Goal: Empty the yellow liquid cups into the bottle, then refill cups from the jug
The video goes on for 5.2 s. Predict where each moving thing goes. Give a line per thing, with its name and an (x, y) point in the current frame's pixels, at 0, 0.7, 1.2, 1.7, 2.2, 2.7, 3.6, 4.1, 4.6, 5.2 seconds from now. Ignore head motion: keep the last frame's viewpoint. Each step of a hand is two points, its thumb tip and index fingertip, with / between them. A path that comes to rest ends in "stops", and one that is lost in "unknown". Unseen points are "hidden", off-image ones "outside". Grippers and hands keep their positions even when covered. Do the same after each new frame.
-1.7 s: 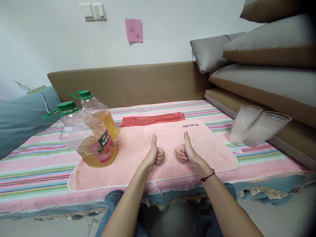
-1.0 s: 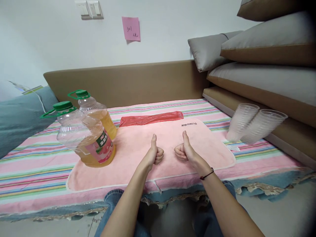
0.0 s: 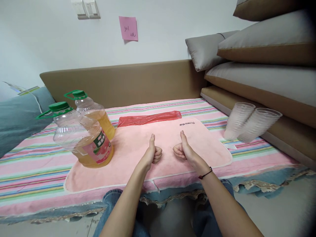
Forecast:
clear juice jug with pink label: (84, 140) (84, 140) (84, 140) (84, 140) (84, 140) (84, 140) (84, 140) (94, 142) stops
green screw cap: (59, 106) (59, 106) (59, 106) (59, 106) (59, 106) (59, 106) (59, 106) (59, 106) (53, 111) (46, 117)
clear plastic cup: hidden hidden hidden (239, 110) (205, 118) (160, 147) (170, 153) stops
left hand: (155, 134)/(155, 152) (195, 144)/(195, 144) (240, 124)/(236, 111) (247, 122)/(236, 106) (218, 118)/(203, 103) (163, 148)/(153, 134) (120, 139)/(109, 127) (95, 147)/(50, 147) (93, 149)/(50, 149) (91, 150)/(46, 147)

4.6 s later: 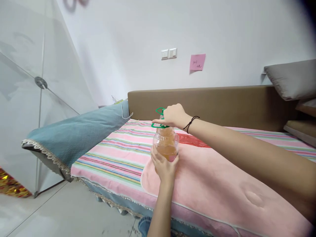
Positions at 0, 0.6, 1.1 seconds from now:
right hand: (152, 121)/(166, 120) (157, 123)/(166, 125) (169, 123)/(161, 124)

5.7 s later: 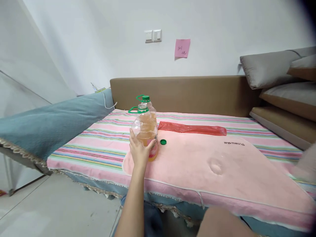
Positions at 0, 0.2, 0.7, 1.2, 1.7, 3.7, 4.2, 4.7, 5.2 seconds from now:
clear juice jug with pink label: (145, 135) (143, 136) (145, 137) (146, 140) (148, 139) (152, 137) (154, 139) (201, 162) (306, 236)
left hand: (153, 139)/(129, 128) (140, 136)/(129, 130) (123, 135)/(130, 136) (126, 135)/(138, 140) (131, 138)/(139, 142) unknown

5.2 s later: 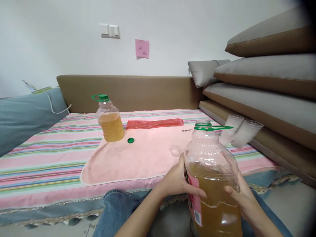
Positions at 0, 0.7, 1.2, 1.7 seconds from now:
clear juice jug with pink label: (212, 183) (227, 177) (218, 167) (220, 168)
left hand: (210, 203)/(193, 149) (220, 186)/(209, 156) (216, 181)/(203, 159) (216, 175)/(207, 158)
right hand: (223, 180)/(222, 152) (237, 169)/(221, 151) (228, 160)/(217, 144) (231, 163)/(220, 149)

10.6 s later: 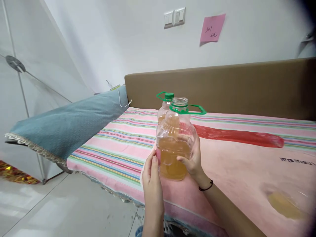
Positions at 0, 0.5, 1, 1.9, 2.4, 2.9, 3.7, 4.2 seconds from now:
clear juice jug with pink label: (176, 143) (169, 146) (172, 146) (179, 145) (179, 145) (179, 145) hidden hidden
clear plastic cup: (288, 201) (288, 201) (288, 201) (292, 187) outside outside outside outside
right hand: (177, 157)/(192, 127) (169, 160)/(185, 131) outside outside outside outside outside outside

